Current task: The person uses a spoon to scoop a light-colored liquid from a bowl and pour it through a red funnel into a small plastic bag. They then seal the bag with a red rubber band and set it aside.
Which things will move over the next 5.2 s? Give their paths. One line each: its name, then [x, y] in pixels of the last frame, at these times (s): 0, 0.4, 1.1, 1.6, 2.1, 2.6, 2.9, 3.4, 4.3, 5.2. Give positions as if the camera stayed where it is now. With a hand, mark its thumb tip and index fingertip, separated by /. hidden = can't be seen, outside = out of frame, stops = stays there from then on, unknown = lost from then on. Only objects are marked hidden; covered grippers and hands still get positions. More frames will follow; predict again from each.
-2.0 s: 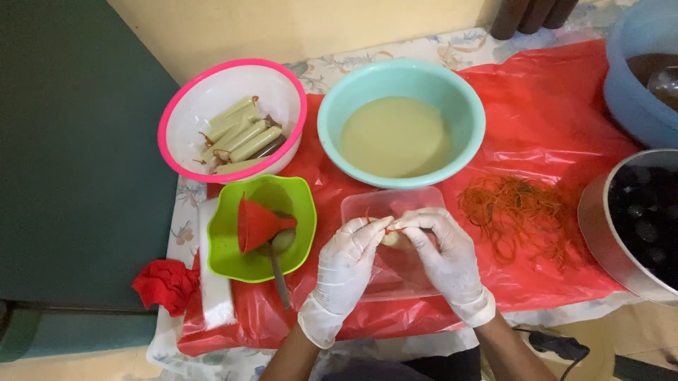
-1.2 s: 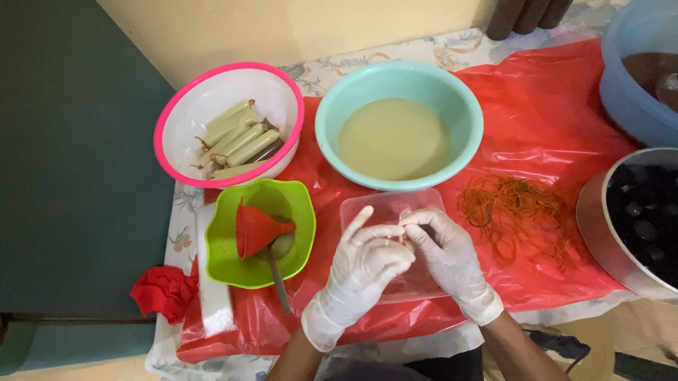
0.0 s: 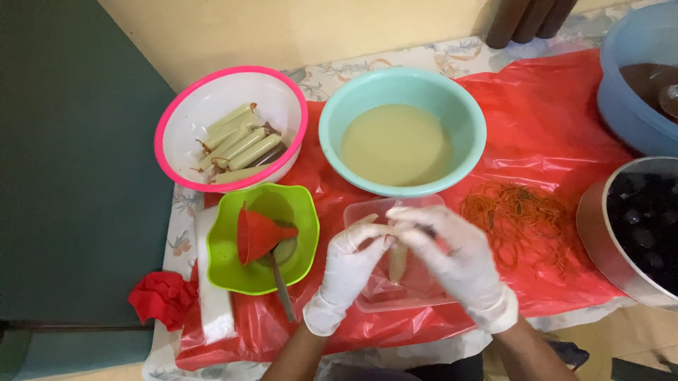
small plastic bag of pale liquid: [397, 259] [391, 254] [396, 254] [400, 268] [397, 283] [394, 279] [410, 260] [401, 272] [399, 276] [403, 271]
red rubber band: [393, 236] [389, 230] [389, 236] [399, 257] [401, 271] [403, 263] [412, 250] [413, 249] [402, 250] [398, 246]
left hand: [395, 238]/[395, 231] [387, 231]/[388, 223] [391, 239]/[392, 234] [394, 242]/[400, 242] [400, 247]/[406, 252] [402, 258]/[407, 255] [411, 293]/[414, 293] [405, 250]/[405, 237] [403, 252]/[403, 250] [396, 246]/[396, 241]
right hand: [402, 234]/[396, 216] [396, 235]/[392, 226] [416, 235]/[399, 220] [401, 250]/[391, 238] [402, 252]/[390, 250] [403, 242]/[399, 240] [424, 218]/[424, 229] [430, 250]/[427, 254] [412, 248]/[399, 236] [409, 251]/[405, 246]

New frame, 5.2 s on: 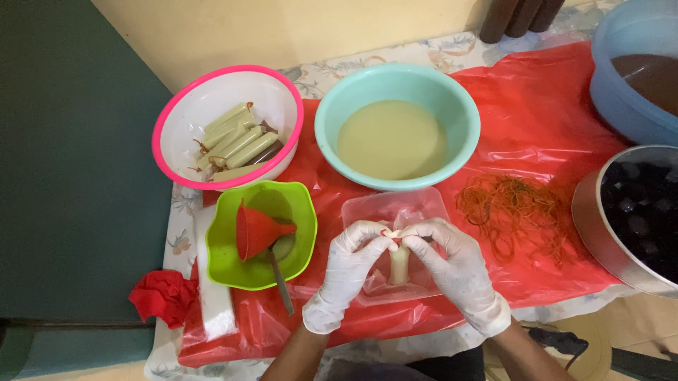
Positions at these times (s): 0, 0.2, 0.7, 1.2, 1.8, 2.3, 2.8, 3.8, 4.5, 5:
small plastic bag of pale liquid: [399, 262] [399, 268] [402, 266] [398, 271] [397, 280] [397, 284] [402, 277] [395, 267] [379, 256] [372, 205]
red rubber band: [394, 238] [391, 235] [397, 247] [394, 250] [399, 273] hidden hidden [394, 252] [365, 235] [344, 175]
left hand: [392, 238]/[392, 233] [393, 238]/[392, 233] [397, 248]/[398, 247] [391, 243]/[395, 242] [406, 272]/[405, 254] [404, 262]/[406, 264] [397, 259]/[403, 264] [380, 251]/[386, 255] [368, 242]/[360, 230] [343, 235]/[342, 214]
right hand: [405, 242]/[401, 237] [404, 258]/[404, 250] [424, 240]/[404, 223] [398, 251]/[391, 241] [400, 256]/[391, 250] [401, 264]/[401, 266] [419, 252]/[415, 254] [420, 239]/[418, 242] [395, 248]/[384, 226] [381, 230]/[376, 196]

